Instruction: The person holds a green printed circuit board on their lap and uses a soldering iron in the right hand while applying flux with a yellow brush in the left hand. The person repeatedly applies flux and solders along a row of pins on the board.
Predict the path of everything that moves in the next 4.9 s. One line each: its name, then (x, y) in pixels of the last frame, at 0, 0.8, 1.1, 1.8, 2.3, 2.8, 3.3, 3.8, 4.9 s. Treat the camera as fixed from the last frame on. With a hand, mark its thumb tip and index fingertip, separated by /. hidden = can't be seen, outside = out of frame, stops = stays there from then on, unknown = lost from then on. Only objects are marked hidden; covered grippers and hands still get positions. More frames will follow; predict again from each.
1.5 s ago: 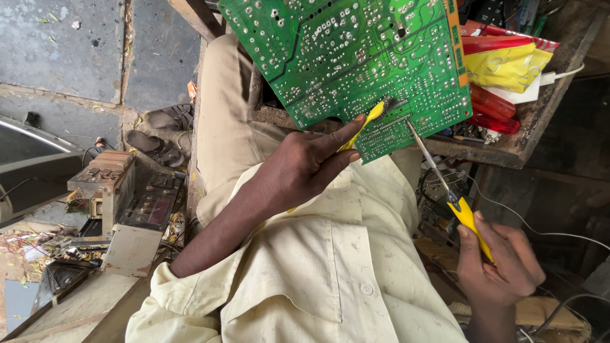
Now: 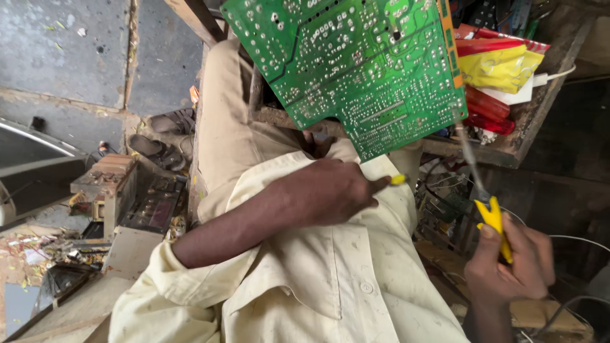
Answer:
yellow toothbrush: (389, 181) (346, 138) (346, 137) (347, 136) (349, 137) (394, 119) (389, 104) (361, 149) (349, 135)
yellow-handled soldering iron: (487, 205) (458, 205) (457, 206) (460, 207) (459, 203) (455, 200) (543, 213) (465, 205) (453, 208)
left hand: (373, 202)/(388, 177) (349, 155)/(355, 110) (350, 155)/(356, 106) (351, 153)/(358, 105) (353, 156)/(358, 107) (377, 162)/(384, 115) (364, 154)/(382, 106) (372, 166)/(383, 132) (353, 151)/(360, 104)
right hand: (493, 227)/(506, 218) (463, 223)/(478, 216) (462, 223)/(479, 217) (467, 225)/(482, 219) (466, 224)/(479, 215) (461, 216)/(475, 209) (537, 237)/(552, 230) (471, 224)/(486, 217) (457, 227)/(472, 219)

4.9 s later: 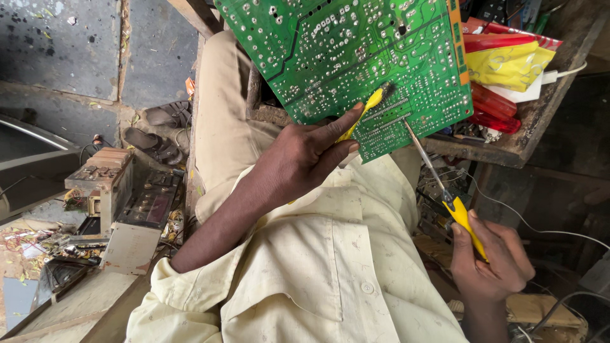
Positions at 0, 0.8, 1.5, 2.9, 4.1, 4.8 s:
yellow toothbrush: (350, 131) (392, 116) (403, 157) (358, 140) (394, 153) (339, 121)
yellow-handled soldering iron: (454, 205) (452, 198) (502, 207) (450, 204) (487, 207) (452, 204)
left hand: (354, 149)/(362, 99) (352, 159)/(378, 117) (379, 172)/(402, 146) (363, 160)/(363, 108) (369, 174)/(373, 166) (343, 140)/(343, 92)
right hand: (457, 224)/(472, 216) (458, 217)/(471, 210) (504, 229)/(517, 223) (454, 222)/(469, 215) (488, 229)/(502, 221) (457, 223)/(471, 216)

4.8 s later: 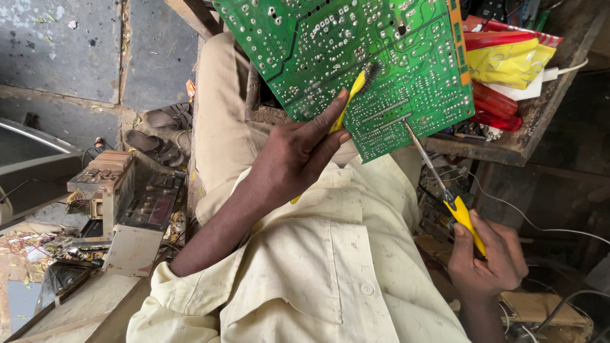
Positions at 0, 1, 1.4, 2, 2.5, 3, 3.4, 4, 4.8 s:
yellow toothbrush: (339, 121) (393, 121) (396, 136) (344, 134) (346, 133) (351, 136) (389, 120) (396, 176) (340, 128)
yellow-handled soldering iron: (454, 203) (472, 204) (495, 209) (455, 202) (456, 205) (431, 209) (426, 207) (496, 224) (447, 208)
left hand: (344, 141)/(342, 92) (366, 163)/(380, 118) (382, 172)/(397, 130) (350, 151)/(355, 102) (351, 151)/(354, 103) (358, 154)/(359, 107) (373, 166)/(380, 115) (374, 197)/(397, 166) (344, 144)/(346, 97)
right hand: (459, 222)/(473, 215) (481, 223)/(491, 219) (497, 229)/(510, 225) (461, 222)/(474, 215) (460, 223)/(475, 215) (431, 227)/(443, 220) (425, 222)/(440, 215) (479, 239)/(485, 230) (448, 230)/(465, 224)

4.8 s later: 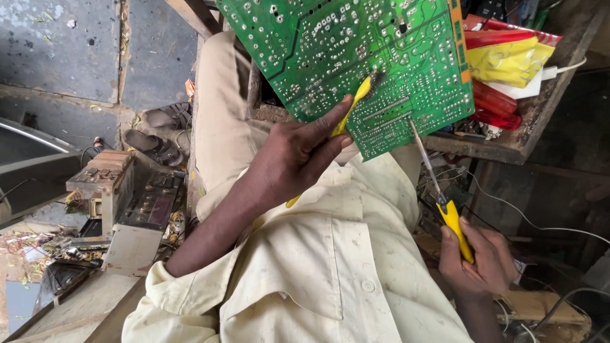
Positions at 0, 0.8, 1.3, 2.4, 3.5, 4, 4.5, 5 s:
yellow toothbrush: (340, 127) (345, 130) (346, 130) (359, 139) (391, 119) (369, 146) (341, 126) (342, 125)
yellow-handled soldering iron: (446, 207) (446, 207) (452, 206) (488, 186) (575, 237) (493, 195) (467, 199) (465, 197)
left hand: (345, 143)/(346, 96) (351, 147)/(353, 98) (351, 148)/(355, 101) (363, 156)/(367, 109) (376, 160)/(388, 114) (373, 169)/(390, 139) (344, 141)/(344, 97) (345, 142)/(346, 96)
right hand: (447, 228)/(464, 222) (447, 225)/(465, 219) (455, 224)/(472, 219) (505, 200)/(521, 188) (569, 225)/(571, 225) (499, 217)/(513, 209) (475, 219)/(491, 212) (472, 217)/(488, 210)

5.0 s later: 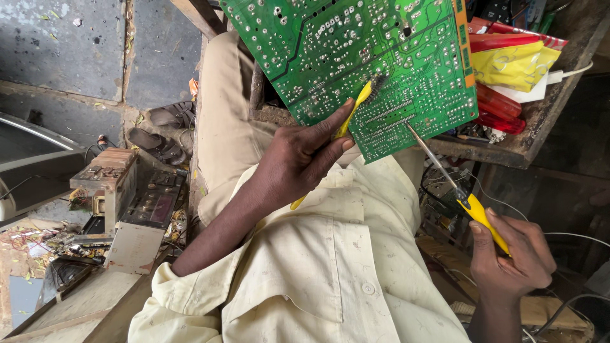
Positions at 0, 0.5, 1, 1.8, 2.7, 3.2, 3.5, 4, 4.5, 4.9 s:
yellow toothbrush: (344, 127) (347, 132) (367, 143) (396, 113) (336, 123) (334, 126) (335, 127) (336, 127) (358, 142) (397, 114)
yellow-handled soldering iron: (468, 200) (466, 200) (472, 192) (596, 228) (466, 203) (464, 201) (465, 202) (466, 199) (477, 194) (471, 193)
left hand: (348, 144)/(349, 98) (355, 149)/(357, 100) (371, 161)/(375, 113) (380, 156)/(392, 108) (334, 142)/(337, 97) (337, 144)/(338, 98) (339, 144)/(341, 98) (341, 145)/(342, 99) (364, 161)/(366, 111) (371, 156)/(387, 111)
right hand: (475, 221)/(491, 214) (475, 219)/(491, 212) (481, 211)/(499, 200) (579, 238)/(568, 245) (474, 222)/(488, 216) (469, 219)/(486, 214) (471, 219)/(487, 215) (472, 218)/(489, 211) (485, 212)/(503, 203) (477, 211)/(495, 201)

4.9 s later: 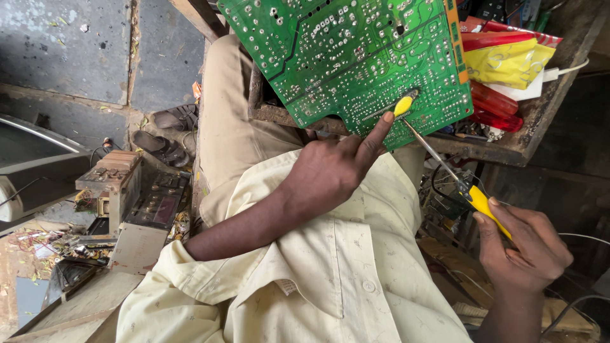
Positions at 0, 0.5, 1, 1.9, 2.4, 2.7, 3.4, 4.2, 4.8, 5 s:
yellow toothbrush: (396, 113) (392, 106) (365, 148) (344, 128) (343, 129) (344, 129) (355, 138) (389, 103) (346, 128) (340, 127)
yellow-handled soldering iron: (472, 192) (582, 218) (481, 202) (468, 202) (469, 202) (468, 201) (472, 198) (558, 207) (471, 200) (468, 200)
left hand: (371, 156)/(385, 110) (375, 152)/(385, 105) (375, 168)/(386, 130) (349, 145)/(352, 97) (347, 146)/(352, 97) (347, 147)/(352, 99) (361, 157)/(365, 107) (372, 152)/(379, 108) (347, 154)/(355, 114) (339, 148)/(345, 99)
right hand: (478, 211)/(496, 201) (579, 237)/(573, 237) (488, 223)/(504, 217) (474, 219)/(492, 214) (474, 219)/(492, 215) (473, 218)/(493, 213) (482, 215)/(498, 208) (554, 230)/(572, 220) (480, 218)/(497, 212) (475, 217)/(492, 212)

